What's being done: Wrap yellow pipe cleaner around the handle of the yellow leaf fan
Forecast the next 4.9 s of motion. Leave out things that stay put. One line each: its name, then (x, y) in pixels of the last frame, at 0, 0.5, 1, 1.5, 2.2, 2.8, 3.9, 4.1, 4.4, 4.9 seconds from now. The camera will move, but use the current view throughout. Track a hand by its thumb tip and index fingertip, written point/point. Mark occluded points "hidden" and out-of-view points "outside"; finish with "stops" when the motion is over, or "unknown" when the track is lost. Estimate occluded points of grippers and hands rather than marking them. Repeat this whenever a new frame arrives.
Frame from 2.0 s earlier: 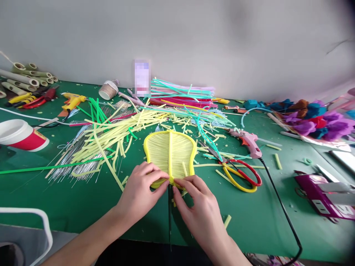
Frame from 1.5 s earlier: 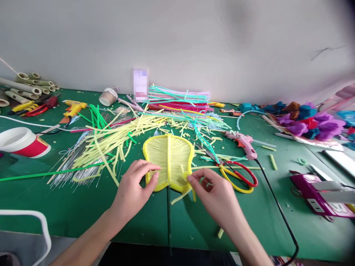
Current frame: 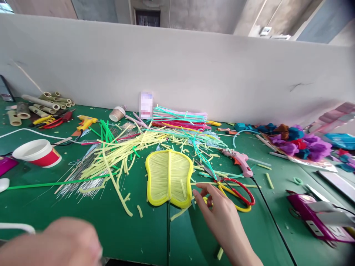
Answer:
yellow leaf fan: (169, 177) (169, 177) (169, 177) (169, 177) (169, 177) (169, 177) (170, 175) (170, 174) (172, 164) (180, 150)
long yellow pipe cleaner: hidden hidden hidden hidden (184, 108) (174, 197) (203, 210) (237, 227) (220, 201) (220, 163)
right hand: (196, 191)/(196, 188) (191, 192)/(190, 192) (196, 194)/(194, 194) (203, 195)/(201, 194) (233, 191)/(232, 182) (191, 202)/(181, 196) (184, 202)/(173, 198) (199, 209)/(188, 205) (209, 191)/(201, 185) (249, 121)/(249, 107)

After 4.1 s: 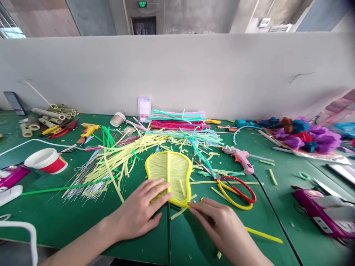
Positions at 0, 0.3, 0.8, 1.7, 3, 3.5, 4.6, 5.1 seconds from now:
yellow leaf fan: (169, 176) (170, 165) (176, 151) (177, 161) (162, 180) stops
long yellow pipe cleaner: (236, 225) (219, 200) (218, 163) (280, 184) (186, 162) stops
red and orange pipe cleaner bundle: (177, 126) (177, 126) (177, 126) (177, 126) (167, 116) (150, 118) (153, 119) (142, 115)
left hand: (160, 208)/(171, 193) (162, 188)/(174, 178) (167, 126)/(169, 125) (180, 140)/(180, 132) (148, 131)/(150, 132) (164, 137)/(160, 117) (146, 130)/(146, 121) (144, 123)/(144, 114)
right hand: (196, 209)/(186, 205) (203, 190)/(196, 185) (232, 120)/(233, 105) (202, 151)/(194, 147) (169, 122)/(169, 117) (174, 133)/(174, 124) (171, 126)/(170, 122) (168, 124)/(167, 121)

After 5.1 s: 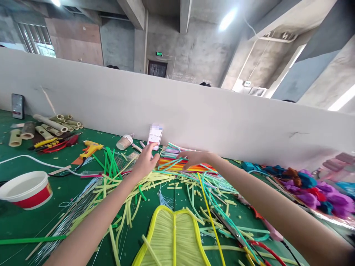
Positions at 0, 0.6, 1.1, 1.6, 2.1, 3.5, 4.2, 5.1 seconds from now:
pink and teal pipe cleaner bundle: (176, 151) (188, 159) (194, 139) (218, 175) stops
pastel pink mixed pipe cleaner bundle: hidden hidden hidden hidden (182, 148) (193, 160) (198, 163) (197, 165)
left hand: (158, 154)/(159, 144) (168, 177)/(170, 175) (172, 160)/(171, 154) (173, 159)/(175, 149) (173, 170)/(173, 164) (172, 157)/(168, 157) (176, 164)/(176, 163) (175, 169)/(174, 165)
right hand: (181, 157)/(180, 154) (183, 156)/(183, 153) (193, 146)/(192, 142) (181, 156)/(180, 153) (181, 150)/(181, 147) (179, 171)/(181, 157) (182, 169)/(181, 161) (182, 170)/(181, 162)

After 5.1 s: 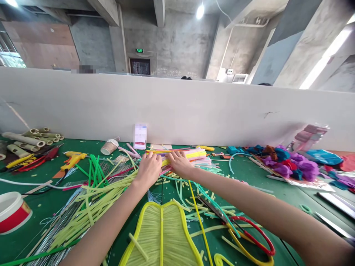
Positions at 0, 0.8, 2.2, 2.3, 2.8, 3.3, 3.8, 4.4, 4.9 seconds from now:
yellow leaf fan: (161, 238) (161, 238) (161, 238) (161, 238) (161, 238) (161, 238) (161, 238) (161, 238) (182, 260)
pastel pink mixed pipe cleaner bundle: (179, 157) (175, 157) (174, 156) (177, 156) (211, 142) (192, 154) stops
small bunch of yellow pipe cleaners: (180, 157) (165, 154) (160, 157) (160, 157) (145, 161) (175, 212) (138, 177) (138, 172) (138, 173)
left hand: (159, 165)/(158, 161) (158, 155)/(156, 157) (151, 159)/(146, 163) (150, 159)/(147, 163) (106, 172)/(105, 177) (130, 194)/(131, 199) (103, 183)/(105, 182) (113, 185)/(111, 191) (111, 191)/(106, 200)
right hand: (167, 165)/(166, 157) (168, 161)/(167, 155) (171, 164)/(167, 156) (170, 163)/(168, 155) (198, 146)/(197, 140) (164, 167)/(162, 162) (169, 158)/(167, 153) (157, 198)/(159, 196) (186, 190)/(198, 200)

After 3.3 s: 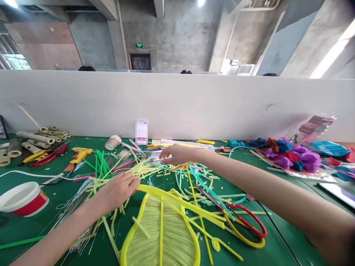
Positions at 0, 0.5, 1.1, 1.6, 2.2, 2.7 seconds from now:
yellow leaf fan: (161, 233) (161, 233) (161, 233) (176, 233) (179, 221) (176, 240)
small bunch of yellow pipe cleaners: (175, 199) (140, 170) (139, 165) (140, 166) hidden hidden
left hand: (133, 184)/(134, 188) (108, 175)/(110, 174) (117, 176)/(116, 182) (116, 181)/(112, 190) (182, 169)/(187, 153) (184, 151)/(190, 159)
right hand: (163, 159)/(162, 155) (169, 152)/(167, 147) (158, 188)/(160, 186) (181, 177)/(192, 186) (186, 178)/(188, 191) (175, 188)/(184, 203)

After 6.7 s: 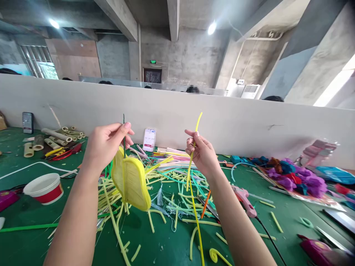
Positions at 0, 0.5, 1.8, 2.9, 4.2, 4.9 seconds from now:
yellow leaf fan: (130, 181) (129, 194) (170, 193) (173, 186) (181, 154) (175, 209)
long yellow pipe cleaner: (192, 150) (194, 179) (223, 196) (222, 193) (211, 182) (221, 188)
left hand: (132, 126)/(134, 135) (135, 127)/(140, 137) (178, 160)/(173, 168) (177, 165)/(179, 165) (195, 179)/(202, 164) (178, 186)/(177, 178)
right hand: (195, 131)/(186, 131) (191, 145)/(185, 143) (187, 178)/(192, 191) (187, 177)/(184, 181) (202, 155)/(194, 158) (202, 187)/(199, 190)

